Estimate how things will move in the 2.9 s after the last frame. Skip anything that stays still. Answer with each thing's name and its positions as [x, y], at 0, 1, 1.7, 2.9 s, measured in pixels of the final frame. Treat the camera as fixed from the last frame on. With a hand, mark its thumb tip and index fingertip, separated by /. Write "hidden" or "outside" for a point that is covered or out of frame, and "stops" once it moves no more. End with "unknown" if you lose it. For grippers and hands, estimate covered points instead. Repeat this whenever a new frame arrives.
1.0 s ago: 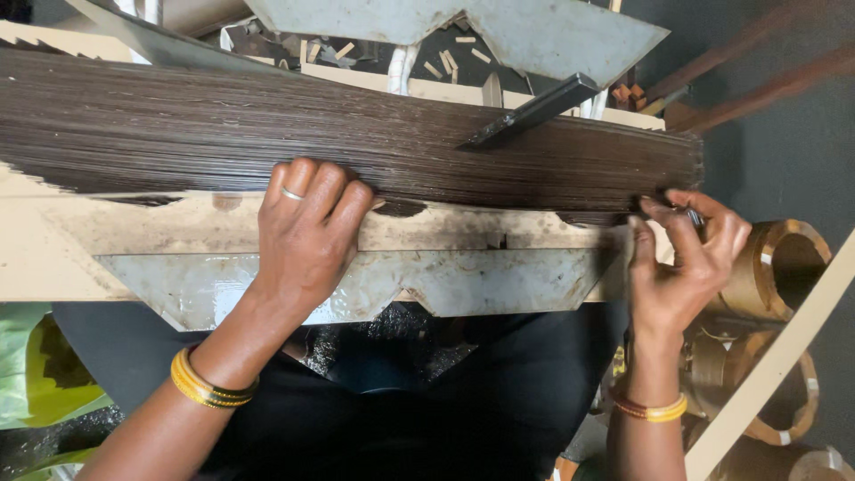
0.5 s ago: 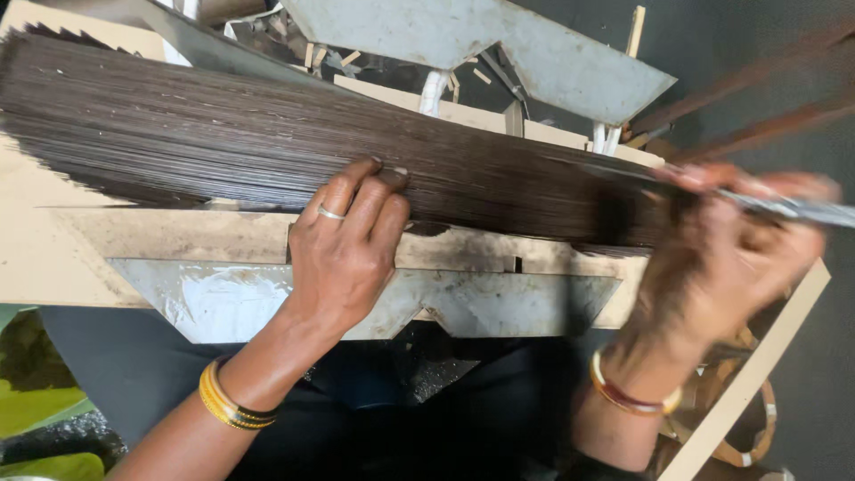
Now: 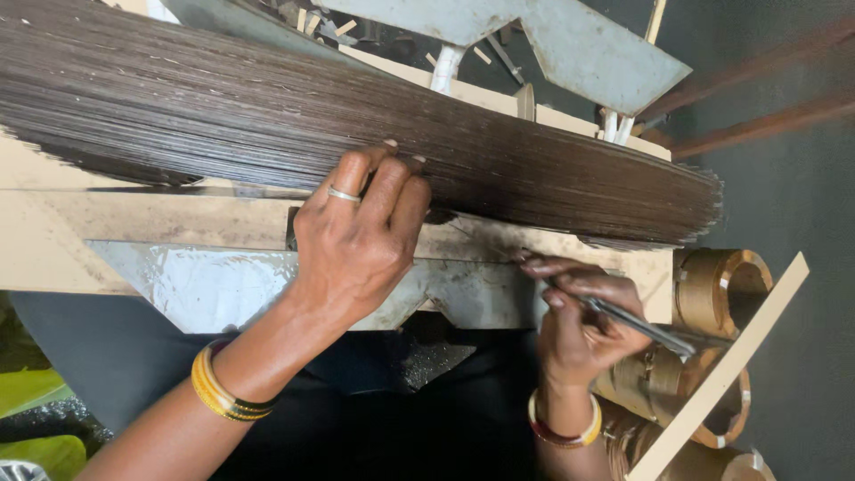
dark metal knife: [608, 310] [555, 260] [526, 300] [582, 143]
left hand: [413, 195]/[416, 188] [409, 197]/[421, 187] [416, 213]/[408, 219] [215, 210]/[224, 200]
right hand: [563, 284]/[579, 280] [509, 251]/[506, 242] [508, 285]/[504, 290] [629, 246]/[630, 252]

